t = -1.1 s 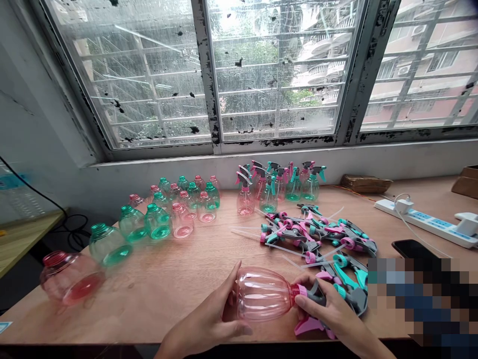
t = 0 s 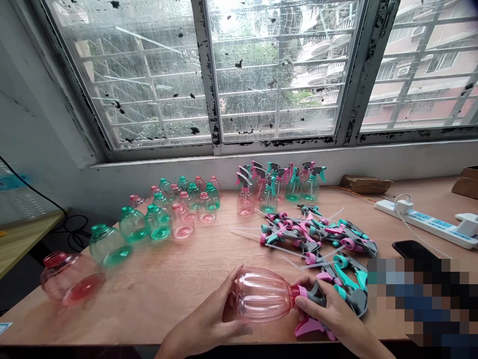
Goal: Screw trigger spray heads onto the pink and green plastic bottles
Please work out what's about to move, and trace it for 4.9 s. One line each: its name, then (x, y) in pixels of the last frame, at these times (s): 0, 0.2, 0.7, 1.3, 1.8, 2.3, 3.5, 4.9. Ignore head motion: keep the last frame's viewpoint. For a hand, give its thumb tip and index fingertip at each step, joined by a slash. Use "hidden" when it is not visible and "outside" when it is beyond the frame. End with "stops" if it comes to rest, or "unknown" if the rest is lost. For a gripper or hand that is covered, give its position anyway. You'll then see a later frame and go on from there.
left hand: (248, 331)/(242, 265) (244, 319)/(236, 261) (246, 325)/(239, 264) (250, 330)/(244, 265) (244, 320)/(240, 262) (248, 338)/(243, 268) (245, 337)/(239, 263) (248, 333)/(237, 262)

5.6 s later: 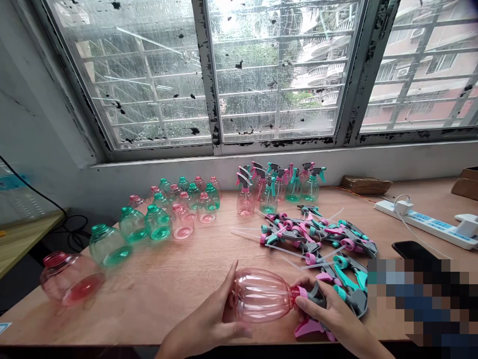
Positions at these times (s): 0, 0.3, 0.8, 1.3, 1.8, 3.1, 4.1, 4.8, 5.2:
left hand: (247, 335)/(235, 261) (246, 331)/(239, 262) (247, 326)/(239, 266) (245, 332)/(236, 264) (247, 328)/(238, 262) (246, 328)/(238, 262) stops

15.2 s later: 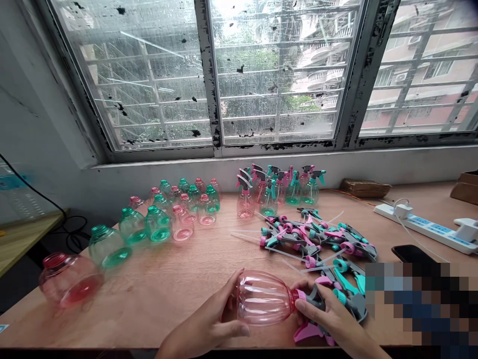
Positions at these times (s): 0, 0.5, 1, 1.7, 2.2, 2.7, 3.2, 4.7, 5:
left hand: (250, 332)/(245, 270) (249, 330)/(248, 271) (246, 331)/(243, 267) (245, 325)/(243, 269) (249, 328)/(246, 274) (244, 317)/(242, 266) (247, 328)/(243, 270) (249, 335)/(236, 265) (246, 327)/(238, 265)

